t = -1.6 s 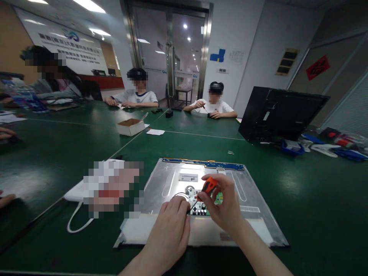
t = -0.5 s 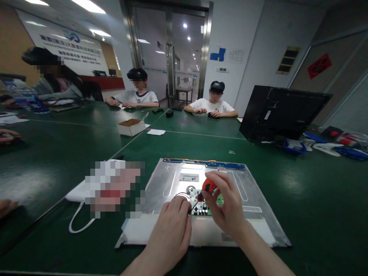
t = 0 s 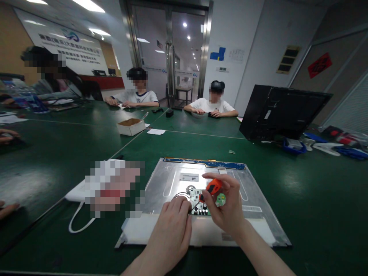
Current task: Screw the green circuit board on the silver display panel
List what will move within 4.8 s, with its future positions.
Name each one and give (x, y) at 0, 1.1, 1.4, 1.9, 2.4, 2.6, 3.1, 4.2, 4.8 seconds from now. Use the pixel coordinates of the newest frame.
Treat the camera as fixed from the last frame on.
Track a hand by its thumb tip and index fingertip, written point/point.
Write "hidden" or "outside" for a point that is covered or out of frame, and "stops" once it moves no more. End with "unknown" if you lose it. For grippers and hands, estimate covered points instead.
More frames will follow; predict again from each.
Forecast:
orange and black screwdriver: (209, 190) (202, 184) (208, 186) (208, 187) (204, 184) (209, 188) (204, 184) (209, 187) (208, 185)
right hand: (205, 194)/(212, 178) (207, 191)/(204, 174) (205, 192)/(212, 178) (203, 192)/(210, 177) (208, 190)/(205, 172) (205, 191)/(213, 177) (208, 189)/(206, 174) (206, 191)/(211, 178) (206, 188)/(211, 176)

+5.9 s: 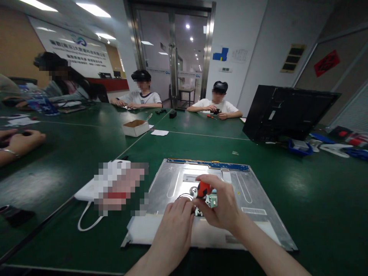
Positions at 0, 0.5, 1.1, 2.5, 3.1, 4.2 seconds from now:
right hand: (198, 199)/(198, 181) (206, 192)/(204, 175) (204, 190)/(203, 173) (202, 193)/(205, 179) (202, 191)/(205, 177) (201, 192)/(202, 172)

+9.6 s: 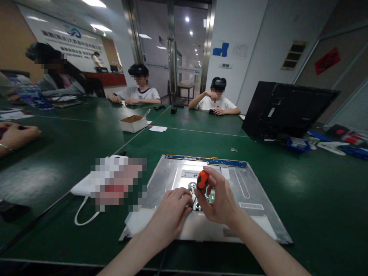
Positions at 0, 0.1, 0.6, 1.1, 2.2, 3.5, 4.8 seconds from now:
right hand: (199, 191)/(202, 169) (198, 191)/(203, 169) (196, 191)/(202, 170) (193, 191)/(205, 169) (194, 191)/(203, 167) (199, 186)/(209, 163) (195, 188)/(201, 163)

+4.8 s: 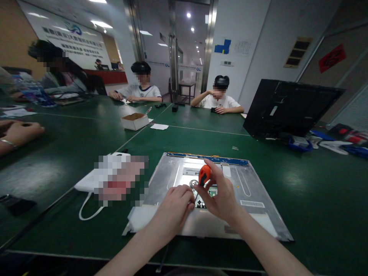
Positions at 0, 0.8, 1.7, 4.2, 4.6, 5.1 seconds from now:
orange and black screwdriver: (203, 178) (203, 178) (226, 164) hidden (250, 179) (247, 179)
left hand: (188, 204)/(194, 205) (188, 204)/(194, 205) (188, 204)/(194, 200) (197, 170)/(198, 173) (199, 170)/(200, 172) (201, 169)/(203, 172)
right hand: (197, 185)/(203, 160) (196, 187)/(205, 161) (217, 169)/(232, 149) (240, 254)/(235, 247) (236, 160)/(239, 166) (238, 159)/(240, 166)

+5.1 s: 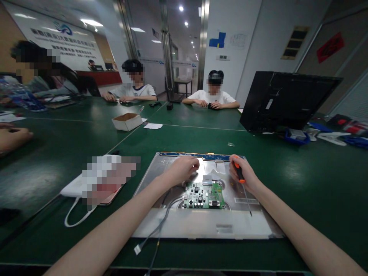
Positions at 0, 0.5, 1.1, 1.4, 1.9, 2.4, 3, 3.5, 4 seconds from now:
orange and black screwdriver: (240, 176) (239, 178) (238, 178) (238, 178) (238, 178) (237, 178) (236, 178) (235, 164) (243, 157)
left hand: (194, 168)/(197, 171) (214, 179)/(218, 181) (220, 185)/(220, 184) stops
right hand: (231, 157)/(233, 163) (228, 158)/(231, 165) (228, 159)/(230, 166) (227, 159)/(229, 166) (227, 158)/(230, 165) (227, 159)/(230, 166) (226, 158)/(229, 165) (235, 158)/(239, 158) (239, 152)/(247, 143)

